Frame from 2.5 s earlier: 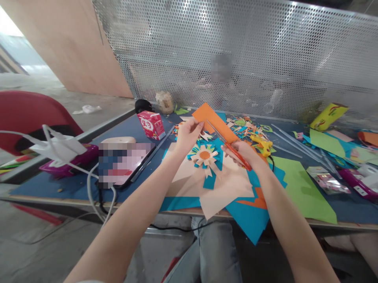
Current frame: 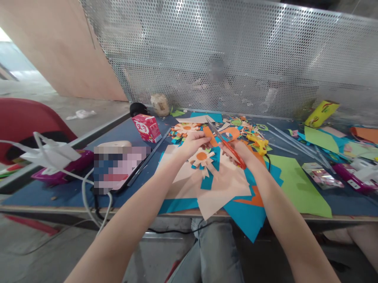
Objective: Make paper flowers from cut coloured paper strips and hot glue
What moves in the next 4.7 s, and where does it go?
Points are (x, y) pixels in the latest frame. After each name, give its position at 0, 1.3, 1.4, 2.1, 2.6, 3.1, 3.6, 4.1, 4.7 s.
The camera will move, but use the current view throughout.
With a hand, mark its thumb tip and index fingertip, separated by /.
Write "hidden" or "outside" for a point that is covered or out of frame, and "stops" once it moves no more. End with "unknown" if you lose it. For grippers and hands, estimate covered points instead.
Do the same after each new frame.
red and yellow handled scissors: (227, 146) (228, 149) (228, 149) (227, 150) (227, 150) (227, 150) (248, 141) (241, 152) (240, 158)
orange paper sheet: (210, 136) (207, 132) (207, 132) (207, 133) (209, 134) (209, 135) (218, 143) stops
orange paper strip: hidden hidden hidden hidden hidden hidden (205, 131) (203, 131) (209, 137)
left hand: (212, 139)/(211, 143) (205, 128)/(204, 134) (205, 128)/(204, 134) (207, 132)/(206, 135) (210, 134)/(207, 137) (210, 134)/(208, 137) (212, 136)/(209, 141) (210, 137)/(208, 138) (210, 138)/(207, 141)
right hand: (218, 143)/(224, 152) (215, 149)/(219, 154) (215, 149)/(220, 154) (216, 148)/(221, 155) (215, 148)/(220, 154) (216, 148)/(222, 155) (237, 130)/(238, 142) (238, 152)/(244, 151) (255, 142)/(269, 139)

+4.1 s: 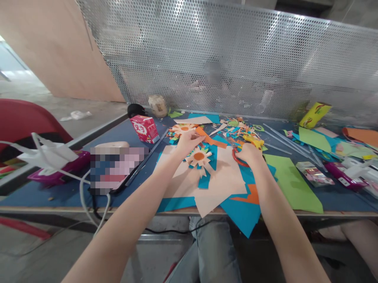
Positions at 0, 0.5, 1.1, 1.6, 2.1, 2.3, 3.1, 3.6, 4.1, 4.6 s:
yellow hot glue gun: (255, 141) (255, 141) (261, 132) (228, 122) (221, 125) (220, 125) (218, 126) (221, 125) (234, 127) (245, 144)
orange paper strip: (200, 132) (206, 138) stops
right hand: (234, 152)/(241, 151) (251, 143)/(264, 139) (260, 135)/(271, 136) (235, 133)/(245, 124) (231, 134)/(238, 129) (231, 134)/(237, 129) (233, 135)/(235, 130) (234, 135)/(236, 131) (234, 137)/(245, 130) (246, 139)/(252, 138)

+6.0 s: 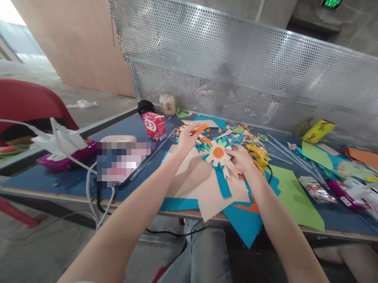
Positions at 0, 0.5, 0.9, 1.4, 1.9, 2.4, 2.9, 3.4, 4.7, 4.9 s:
orange paper strip: (200, 129) (200, 127) (207, 128) (209, 129) (209, 128) (210, 129) (215, 133) (211, 129) (210, 148) (210, 140)
peach and teal paper flower: (219, 153) (221, 148) (223, 148) (223, 146) stops
left hand: (201, 133)/(202, 126) (201, 128)/(200, 126) (212, 133)/(211, 134) (214, 132)/(212, 134) (213, 132)/(211, 134) (212, 130)/(210, 134) (220, 140)/(218, 132) (221, 144)/(218, 130) (221, 146)/(220, 129) (220, 142)/(217, 127)
right hand: (224, 149)/(231, 144) (228, 146)/(234, 139) (229, 145)/(235, 139) (230, 143)/(235, 138) (231, 142)/(236, 138) (231, 142)/(236, 138) (231, 142)/(236, 139) (231, 141)/(236, 139) (231, 146)/(238, 141) (229, 145)/(236, 139)

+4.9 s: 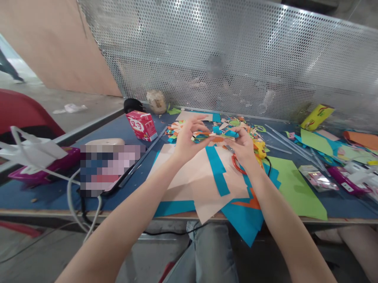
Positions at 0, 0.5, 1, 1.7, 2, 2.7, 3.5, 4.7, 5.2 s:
yellow hot glue gun: (260, 149) (260, 149) (260, 149) (260, 149) (260, 149) (260, 149) (260, 149) (256, 144) (267, 126)
orange paper strip: (202, 136) (200, 130) (208, 159) (206, 155) (194, 125) (199, 123) (213, 147) (209, 152) (208, 160)
peach and teal paper flower: (217, 139) (217, 140) (220, 135) (219, 134) (215, 138) (213, 141) (222, 133) (213, 135) (216, 142)
left hand: (213, 137)/(208, 121) (213, 137)/(205, 117) (208, 143)/(216, 141) (211, 144)/(212, 130) (211, 134)/(198, 112) (210, 135)/(199, 119) (203, 122)/(207, 128) (216, 141)/(208, 136) (217, 152)/(210, 139)
right hand: (224, 140)/(231, 133) (222, 140)/(229, 132) (230, 139)/(235, 142) (228, 140)/(233, 142) (224, 138)/(230, 131) (221, 141)/(228, 135) (230, 136)/(232, 133) (254, 147)/(259, 147) (273, 126)/(262, 132)

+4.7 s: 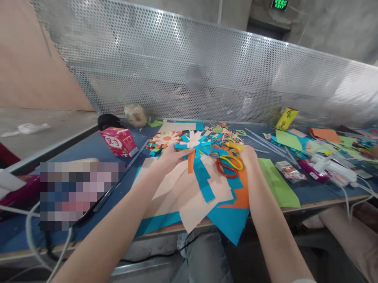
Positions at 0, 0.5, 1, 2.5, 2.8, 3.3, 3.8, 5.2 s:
yellow hot glue gun: (237, 148) (244, 130) hidden (238, 128) (239, 127) (253, 121) hidden (234, 122)
orange paper strip: (191, 161) (191, 169) (188, 177) (188, 177) (188, 177) (188, 177) (188, 177) (202, 178)
peach and teal paper flower: (195, 144) (198, 150) (200, 164) (200, 164) (200, 164) (200, 164) (200, 164) (205, 161)
left hand: (196, 150)/(189, 146) (200, 159)/(192, 148) (207, 148)/(203, 132) (230, 123)/(231, 107) (228, 121)/(232, 120) (226, 136)/(234, 130) (187, 152)/(193, 148) (199, 159)/(196, 152)
right hand: (236, 151)/(241, 150) (249, 130)/(241, 137) unknown

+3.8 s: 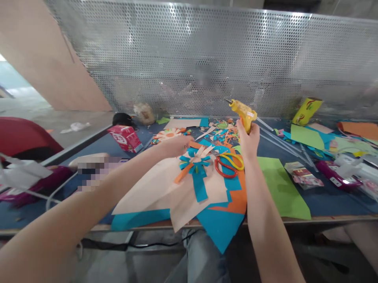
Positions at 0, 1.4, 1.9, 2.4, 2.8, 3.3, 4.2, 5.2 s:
yellow hot glue gun: hidden (232, 117) (233, 117) (238, 115) (215, 125) (209, 132) (205, 134) (205, 133)
orange paper strip: (184, 173) (197, 177) (204, 185) (200, 171) (191, 150) (186, 151) stops
peach and teal paper flower: (196, 160) (203, 159) (205, 161) (198, 147) (179, 139) (178, 137) (176, 140) (177, 140)
left hand: (186, 148)/(193, 145) (195, 157)/(194, 149) (207, 156)/(201, 156) (199, 151)/(192, 147) (184, 141)/(177, 140) (182, 141)/(174, 140) stops

